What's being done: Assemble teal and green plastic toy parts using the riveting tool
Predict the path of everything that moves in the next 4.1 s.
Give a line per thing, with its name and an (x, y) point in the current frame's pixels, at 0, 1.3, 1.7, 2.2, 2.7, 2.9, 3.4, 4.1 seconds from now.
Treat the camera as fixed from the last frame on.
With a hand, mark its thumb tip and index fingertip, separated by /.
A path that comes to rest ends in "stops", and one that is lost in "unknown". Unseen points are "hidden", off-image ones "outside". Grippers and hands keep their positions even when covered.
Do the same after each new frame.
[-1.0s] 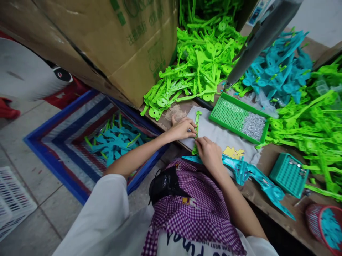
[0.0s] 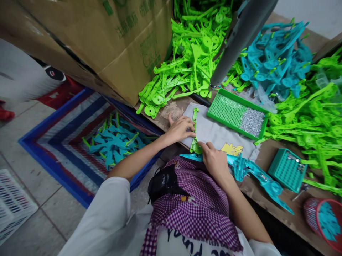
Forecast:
teal plastic toy bow body: (238, 166) (239, 165) (240, 166) (241, 164) (241, 165) (242, 165) (245, 164) (245, 165)
left hand: (195, 134)/(193, 133) (183, 143)/(199, 145) (185, 143)/(199, 145) (186, 144)/(200, 145) (186, 144)/(199, 145) (192, 146)/(201, 145) (205, 163)/(209, 154) (205, 163)/(211, 153)
right hand: (203, 150)/(198, 144) (206, 147)/(206, 146) (202, 156)/(202, 157) (211, 158)/(204, 152) (210, 159)/(206, 155) (210, 159)/(205, 155) (217, 163)/(209, 156) (216, 154)/(218, 156)

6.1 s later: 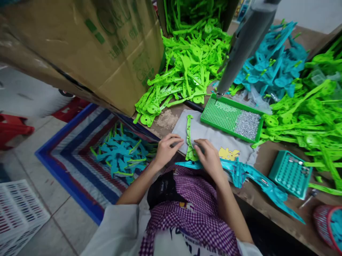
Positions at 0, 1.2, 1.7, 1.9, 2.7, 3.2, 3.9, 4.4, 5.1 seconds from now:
left hand: (183, 144)/(184, 142) (189, 142)/(192, 137) (186, 134)/(192, 127) (186, 134)/(192, 129) (188, 143)/(187, 142) (189, 141)/(189, 142) (189, 142)/(190, 142) (190, 141)/(188, 138) (191, 142)/(190, 137)
right hand: (197, 148)/(194, 143) (192, 148)/(189, 142) (193, 148)/(189, 140) (190, 147)/(187, 139) (190, 146)/(190, 141) (191, 146)/(190, 142) (191, 145)/(189, 142) (192, 145)/(189, 142) (193, 145)/(193, 141)

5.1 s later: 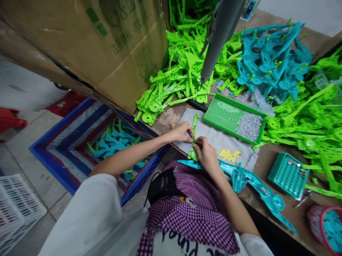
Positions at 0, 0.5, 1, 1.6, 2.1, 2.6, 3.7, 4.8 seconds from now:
left hand: (193, 142)/(192, 136) (190, 141)/(191, 135) (191, 141)/(191, 141) (193, 140)/(194, 140) (192, 139)/(193, 139) (197, 138)/(195, 134) (196, 140)/(195, 134) (193, 134)/(195, 133)
right hand: (195, 145)/(196, 141) (196, 146)/(194, 141) (195, 146)/(194, 143) (195, 145)/(195, 141) (195, 143)/(192, 138) (196, 143)/(193, 140) (200, 143)/(195, 136) (205, 142)/(197, 132)

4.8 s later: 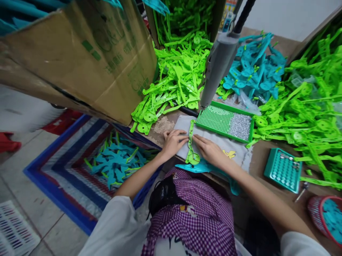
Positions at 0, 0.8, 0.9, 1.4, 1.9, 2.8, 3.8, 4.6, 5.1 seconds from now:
clear plastic strip: hidden hidden hidden hidden hidden (196, 177) (182, 145) stops
left hand: (188, 139)/(189, 138) (185, 145)/(192, 141) (184, 144)/(191, 141) (183, 143)/(191, 140) (182, 144)/(191, 141) (180, 162)/(188, 159) (188, 150)/(183, 142) (189, 151)/(184, 133) (187, 152)/(186, 135)
right hand: (199, 146)/(191, 137) (196, 140)/(186, 136) (197, 140)/(186, 135) (235, 99)/(234, 99) (230, 100)/(231, 97) (191, 158)/(191, 160) (198, 161)/(194, 153) (196, 144)/(191, 134) (195, 144)/(187, 135)

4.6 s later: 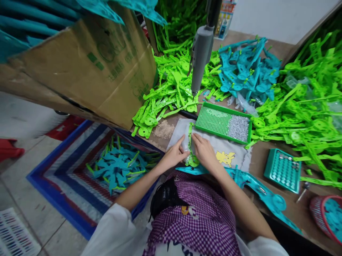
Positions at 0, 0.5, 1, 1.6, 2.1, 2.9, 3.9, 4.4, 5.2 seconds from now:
green plastic bow limb cover: hidden hidden hidden hidden (177, 107) (184, 149) (188, 148) stops
left hand: (189, 153)/(184, 136) (187, 154)/(186, 137) (187, 154)/(186, 139) (183, 137)/(183, 127) (171, 115)/(171, 113) (166, 148)/(169, 146) (186, 138)/(190, 131) (188, 138)/(191, 130) (189, 136)/(191, 128)
right hand: (196, 146)/(191, 136) (195, 146)/(188, 137) (190, 136)/(184, 126) (190, 137)/(183, 129) (209, 164)/(201, 158) (206, 158)/(200, 145) (190, 166)/(189, 153) (191, 167)/(189, 154) (191, 166)/(185, 158)

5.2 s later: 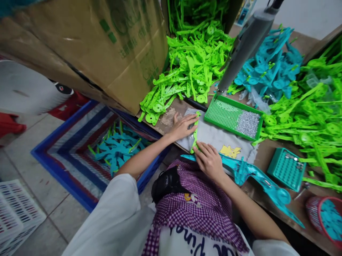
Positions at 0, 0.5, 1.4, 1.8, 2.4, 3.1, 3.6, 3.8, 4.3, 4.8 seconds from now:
gray electric riveting driver: (246, 48) (246, 48) (246, 48) (246, 48) (246, 48) (246, 48) (245, 67) (244, 73) (242, 73) (241, 72)
left hand: (196, 127)/(200, 119) (191, 141)/(187, 141) (195, 141)/(190, 143) (199, 131)/(201, 127) stops
right hand: (197, 156)/(191, 149) (198, 157)/(191, 149) (203, 156)/(192, 148) (210, 144)/(197, 133) (200, 118)/(196, 117) (200, 119)/(194, 115) unknown

